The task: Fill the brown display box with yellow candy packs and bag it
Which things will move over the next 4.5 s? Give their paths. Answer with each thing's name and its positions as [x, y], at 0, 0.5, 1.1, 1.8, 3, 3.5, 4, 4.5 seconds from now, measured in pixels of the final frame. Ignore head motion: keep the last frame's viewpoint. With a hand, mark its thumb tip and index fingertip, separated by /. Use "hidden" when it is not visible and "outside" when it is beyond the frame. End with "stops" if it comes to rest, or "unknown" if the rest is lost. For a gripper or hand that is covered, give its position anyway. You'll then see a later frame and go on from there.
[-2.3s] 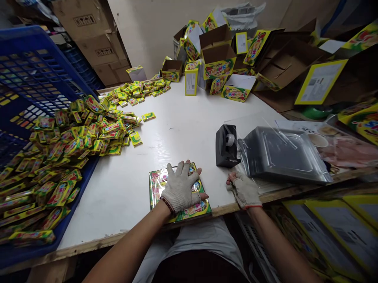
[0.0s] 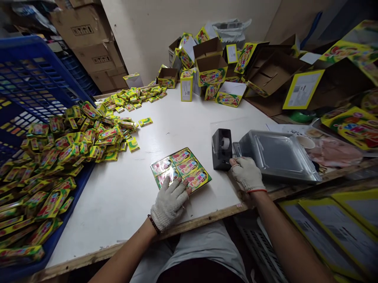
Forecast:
plastic-wrapped display box of yellow candy packs: [180, 172] [181, 172] [181, 174] [181, 172] [180, 166] stops
left hand: [181, 201]/[191, 189] [181, 201]/[191, 189] [177, 199]/[182, 194] [183, 196]/[186, 195] [168, 189]/[172, 186] [174, 190]/[178, 186] [173, 191]/[179, 189] [177, 190]/[182, 183]
right hand: [232, 160]/[231, 164] [228, 171]/[227, 175] [184, 198]/[191, 207] [193, 190]/[194, 198] [235, 164]/[234, 162] [228, 171]/[230, 174] [211, 174]/[217, 179] [180, 187]/[184, 195]

